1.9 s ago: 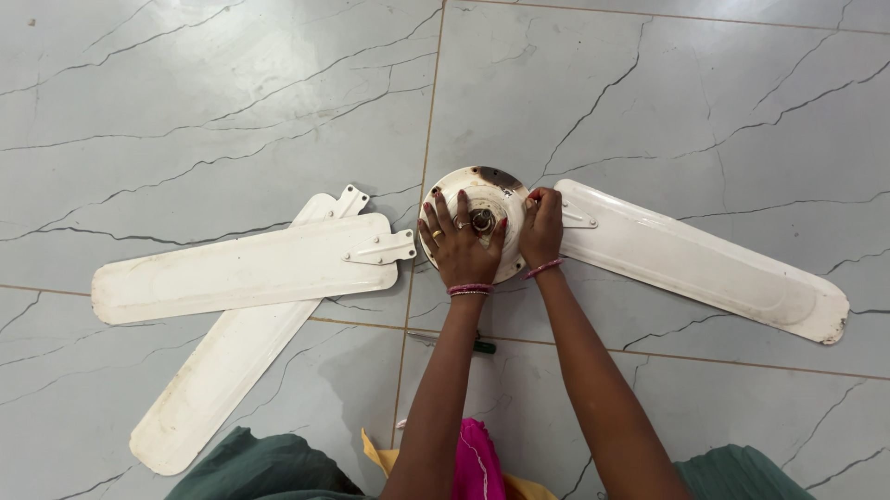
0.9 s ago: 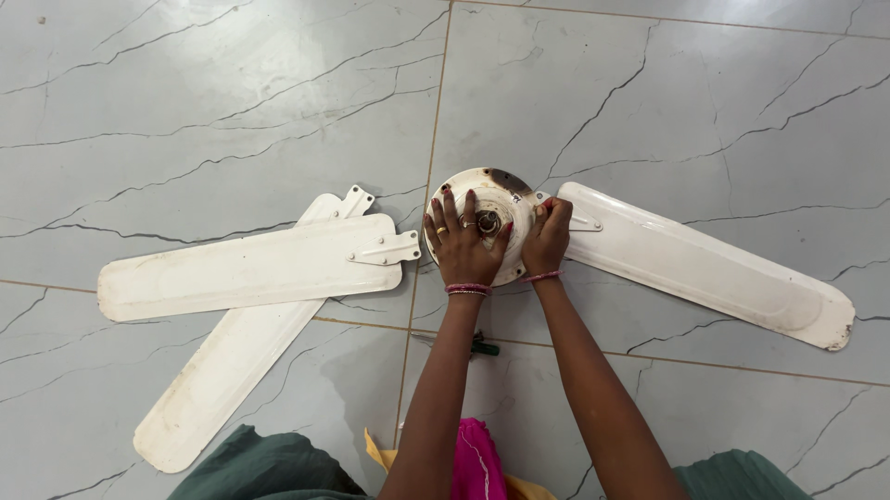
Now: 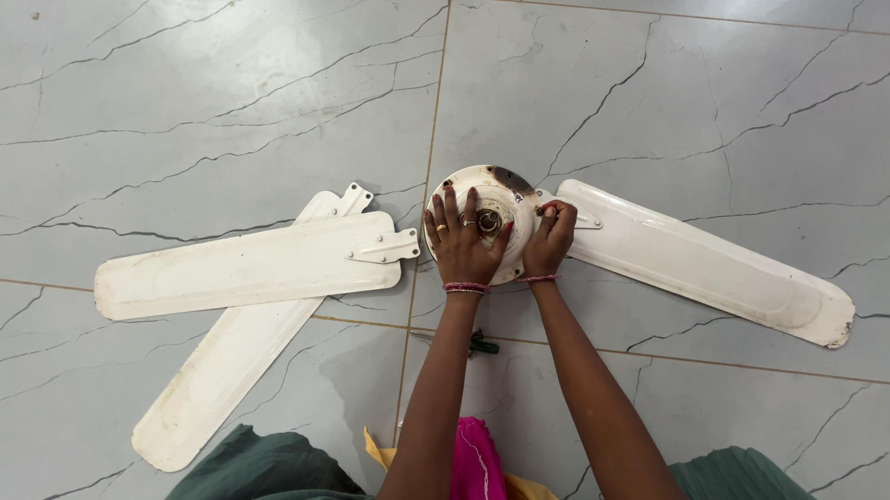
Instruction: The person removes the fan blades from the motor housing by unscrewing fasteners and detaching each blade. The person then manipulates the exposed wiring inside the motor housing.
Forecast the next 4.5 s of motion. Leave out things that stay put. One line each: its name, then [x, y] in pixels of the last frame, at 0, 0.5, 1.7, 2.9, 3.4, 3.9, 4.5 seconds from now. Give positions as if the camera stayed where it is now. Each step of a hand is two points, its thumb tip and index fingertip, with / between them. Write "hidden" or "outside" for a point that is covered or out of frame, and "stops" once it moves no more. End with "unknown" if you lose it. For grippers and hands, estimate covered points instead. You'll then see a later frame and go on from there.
left hand: [509, 224]/[470, 188] [508, 223]/[470, 189] [507, 223]/[466, 186] [525, 274]/[518, 270] [522, 291]/[517, 279] [507, 296]/[510, 287] [499, 301]/[491, 294]
right hand: [551, 206]/[547, 209] [537, 203]/[544, 209] [538, 209]/[546, 205] [562, 238]/[563, 231] [531, 295]/[531, 274] [531, 304]/[527, 281] [520, 307]/[514, 290]

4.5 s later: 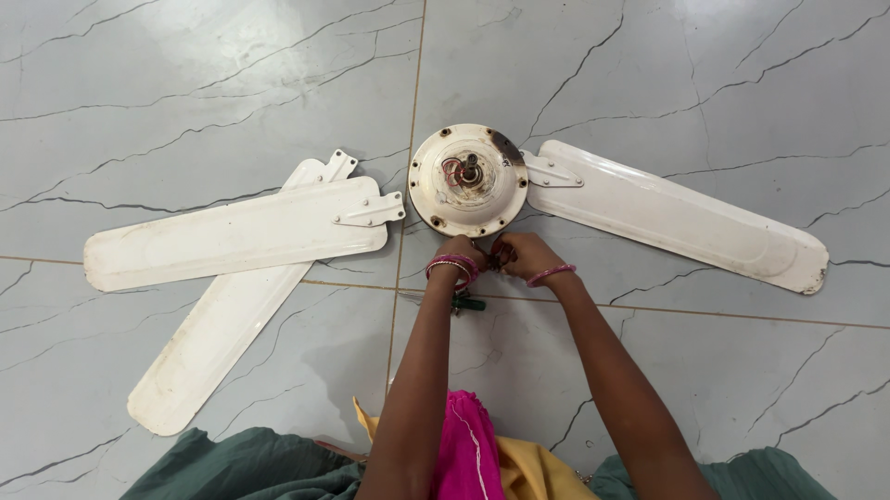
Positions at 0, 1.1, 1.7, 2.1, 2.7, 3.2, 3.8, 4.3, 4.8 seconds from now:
left hand: [483, 266]/[476, 260] [483, 265]/[484, 259] [482, 268]/[484, 259] [485, 264]/[486, 259] [424, 191]/[407, 187] [473, 197]/[439, 152] [468, 198]/[449, 155] [467, 196]/[448, 154] [471, 191]/[447, 152]
right hand: [503, 270]/[497, 253] [497, 270]/[497, 256] [501, 281]/[498, 259] [500, 281]/[498, 260] [502, 203]/[515, 180] [460, 178]/[485, 143] [472, 182]/[484, 146] [479, 182]/[483, 146] [481, 179]/[483, 146]

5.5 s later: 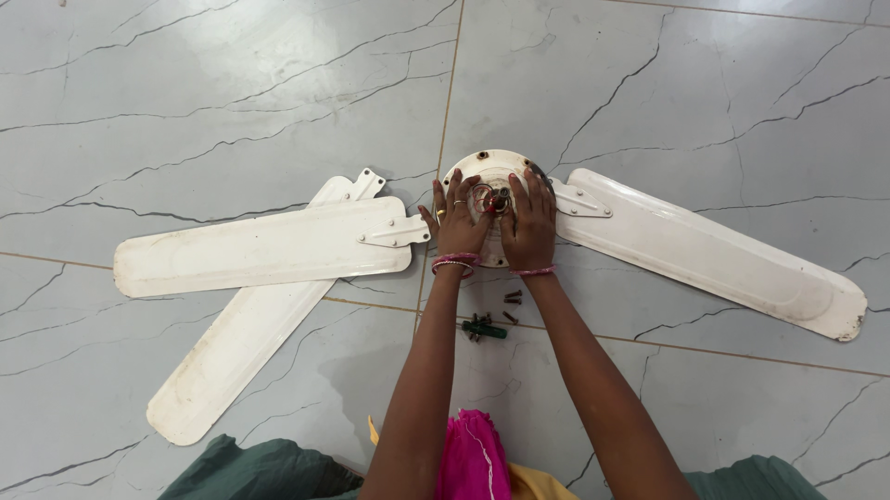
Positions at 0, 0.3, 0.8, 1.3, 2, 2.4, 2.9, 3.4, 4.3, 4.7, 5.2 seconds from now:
left hand: [492, 213]/[474, 178] [501, 219]/[477, 178] [489, 206]/[455, 175] [507, 214]/[469, 174] [510, 217]/[493, 188] [509, 222]/[496, 191] [507, 222]/[502, 194] [507, 221]/[501, 194] [509, 219]/[500, 195] [503, 213]/[498, 195] [494, 207]/[495, 196]
right hand: [508, 209]/[514, 175] [508, 211]/[514, 175] [499, 207]/[515, 172] [511, 227]/[535, 195] [516, 183]/[522, 160] [523, 192]/[527, 166] [525, 200]/[529, 176] [521, 195]/[522, 176] stops

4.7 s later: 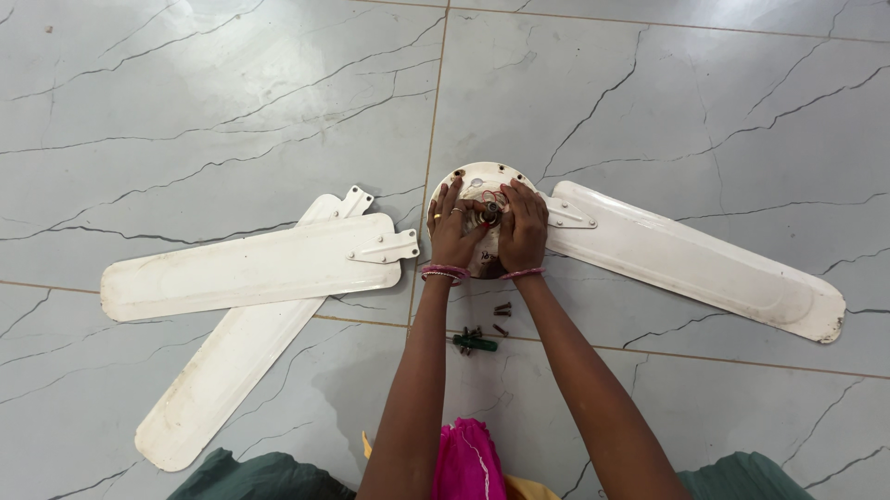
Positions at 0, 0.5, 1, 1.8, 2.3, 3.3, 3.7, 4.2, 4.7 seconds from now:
left hand: [489, 225]/[483, 208] [480, 219]/[481, 208] [482, 219]/[481, 211] [494, 225]/[482, 209] [480, 222]/[481, 197] [492, 240]/[481, 210] [494, 249]/[485, 203] [494, 232]/[487, 192] [497, 234]/[483, 191]

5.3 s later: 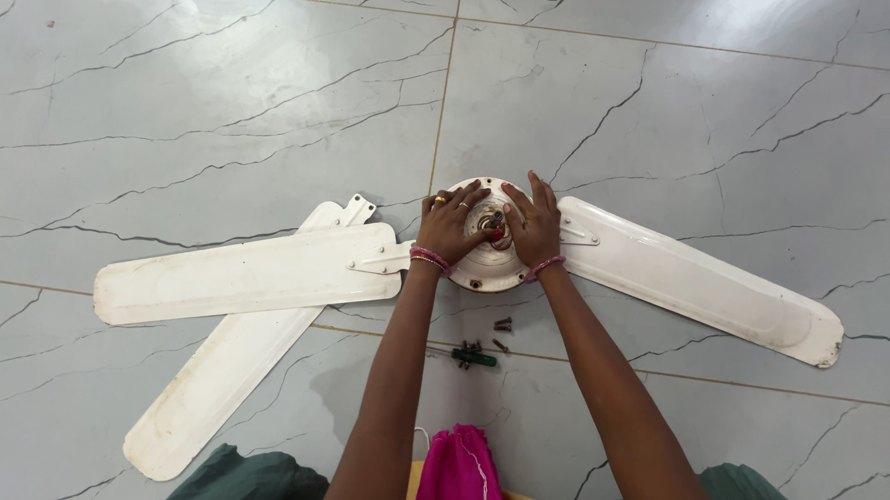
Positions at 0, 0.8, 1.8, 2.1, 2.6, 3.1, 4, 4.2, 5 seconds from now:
left hand: [500, 233]/[487, 190] [497, 239]/[484, 193] [492, 229]/[492, 202] [491, 231]/[491, 203] [479, 227]/[486, 204] [484, 231]/[489, 208] [490, 235]/[490, 209] [489, 233]/[489, 209] [484, 233]/[488, 225]
right hand: [507, 206]/[504, 187] [498, 210]/[497, 187] [509, 229]/[504, 199] [502, 241]/[506, 208] [505, 234]/[502, 209] [510, 236]/[506, 209] [509, 235]/[507, 208] [510, 236]/[506, 209] [509, 236]/[504, 221]

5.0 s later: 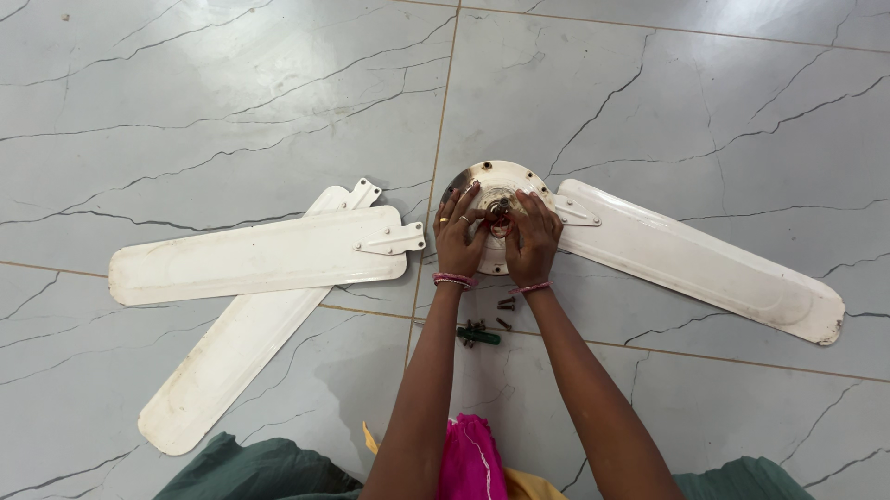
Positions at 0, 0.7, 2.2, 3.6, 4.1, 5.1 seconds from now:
left hand: [487, 223]/[491, 215] [484, 224]/[490, 221] [490, 219]/[491, 191] [495, 218]/[504, 194] [484, 213]/[495, 200] [479, 213]/[481, 184]
right hand: [513, 226]/[508, 211] [513, 228]/[507, 221] [514, 227]/[512, 197] [512, 223]/[508, 189] [521, 220]/[512, 189] [528, 190]/[535, 196]

